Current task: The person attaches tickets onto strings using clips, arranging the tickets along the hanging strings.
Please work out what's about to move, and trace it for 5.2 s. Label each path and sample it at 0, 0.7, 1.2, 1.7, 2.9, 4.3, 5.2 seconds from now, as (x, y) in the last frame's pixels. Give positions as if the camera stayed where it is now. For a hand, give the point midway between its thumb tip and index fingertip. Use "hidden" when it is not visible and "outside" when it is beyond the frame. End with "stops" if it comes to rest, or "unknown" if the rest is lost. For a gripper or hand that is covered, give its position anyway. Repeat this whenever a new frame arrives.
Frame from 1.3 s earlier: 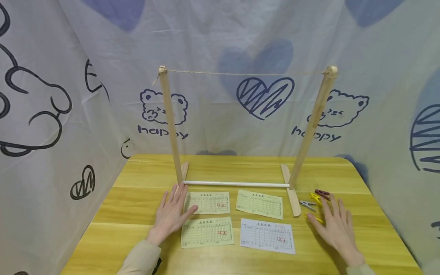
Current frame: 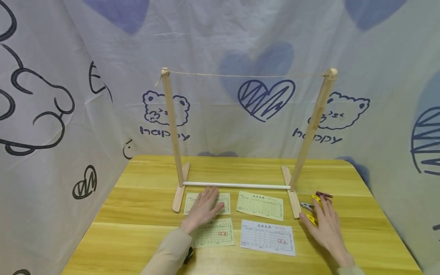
pale yellow ticket with red stamp: (208, 204) (205, 203) (204, 204) (204, 205) (204, 199) (207, 190) (211, 187)
yellow clothespin: (312, 220) (312, 220) (312, 220) (312, 220) (315, 221) (316, 219) (317, 204)
left hand: (219, 192) (216, 197) (216, 195) (217, 197) (214, 187) (202, 174) (198, 170)
right hand: (300, 203) (302, 204) (310, 205) (311, 211) (308, 219) (310, 216) (319, 196)

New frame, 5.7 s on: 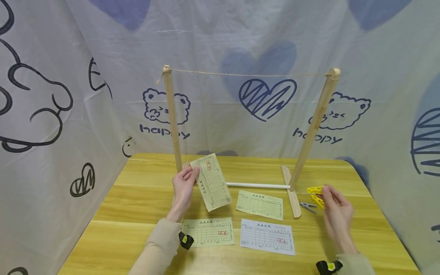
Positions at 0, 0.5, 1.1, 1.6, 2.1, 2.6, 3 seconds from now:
pale yellow ticket with red stamp: (211, 183) (210, 176) (205, 162) (199, 149) (199, 141) (197, 134) (198, 131)
yellow clothespin: (316, 190) (307, 175) (290, 153) (277, 131) (262, 107) (264, 86) (260, 71)
left hand: (198, 165) (196, 157) (189, 146) (186, 132) (184, 124) (182, 117) (183, 112)
right hand: (318, 184) (309, 169) (292, 148) (278, 127) (262, 102) (263, 82) (259, 68)

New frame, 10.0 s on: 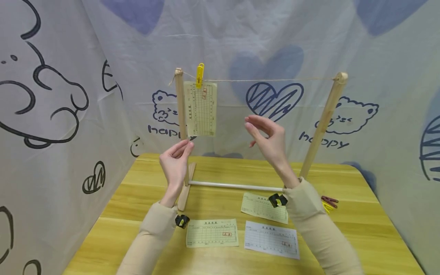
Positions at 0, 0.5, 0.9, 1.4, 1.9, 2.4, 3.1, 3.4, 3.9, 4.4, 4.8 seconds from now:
pale yellow ticket with red stamp: (212, 233) (212, 233) (212, 233) (212, 233) (212, 233) (212, 233) (210, 224) stops
left hand: (191, 141) (203, 166) (216, 185) (223, 202) (227, 216) (226, 218) (222, 210) stops
right hand: (244, 123) (272, 164) (289, 185) (306, 198) (311, 203) (311, 207) (308, 207) stops

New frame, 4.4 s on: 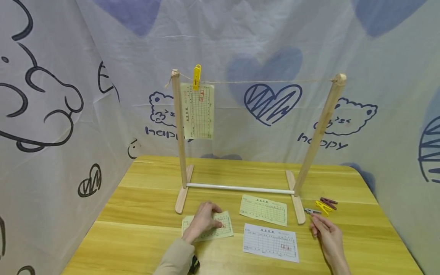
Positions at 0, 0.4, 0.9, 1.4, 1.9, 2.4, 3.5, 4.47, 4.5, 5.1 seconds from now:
pale yellow ticket with red stamp: (208, 226) (207, 225) (210, 227) (211, 226) (210, 226) (210, 227) (210, 227) (215, 219) (216, 217) (221, 205)
gray clothespin: (312, 212) (312, 212) (311, 211) (313, 212) (313, 214) (313, 215) (316, 217) stops
left hand: (220, 214) (220, 212) (218, 207) (217, 206) (217, 206) (217, 206) (217, 205) (215, 195) (215, 194) (215, 184)
right hand: (305, 209) (305, 210) (307, 208) (313, 211) (310, 213) (310, 215) (315, 211) (318, 207) stops

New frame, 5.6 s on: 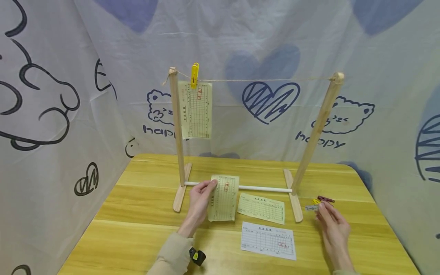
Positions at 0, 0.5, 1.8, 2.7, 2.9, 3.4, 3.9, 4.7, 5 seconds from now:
pale yellow ticket with red stamp: (223, 198) (227, 196) (227, 168) (226, 159) (226, 156) (228, 150) (232, 145) (231, 136) (230, 133)
gray clothespin: (313, 208) (310, 198) (296, 158) (286, 132) (282, 125) (276, 112) (267, 95) (244, 77) (241, 71)
left hand: (216, 179) (218, 175) (214, 148) (212, 138) (212, 135) (214, 130) (218, 123) (216, 115) (216, 112)
right hand: (314, 199) (311, 190) (298, 154) (286, 128) (282, 120) (275, 106) (266, 90) (243, 72) (239, 68)

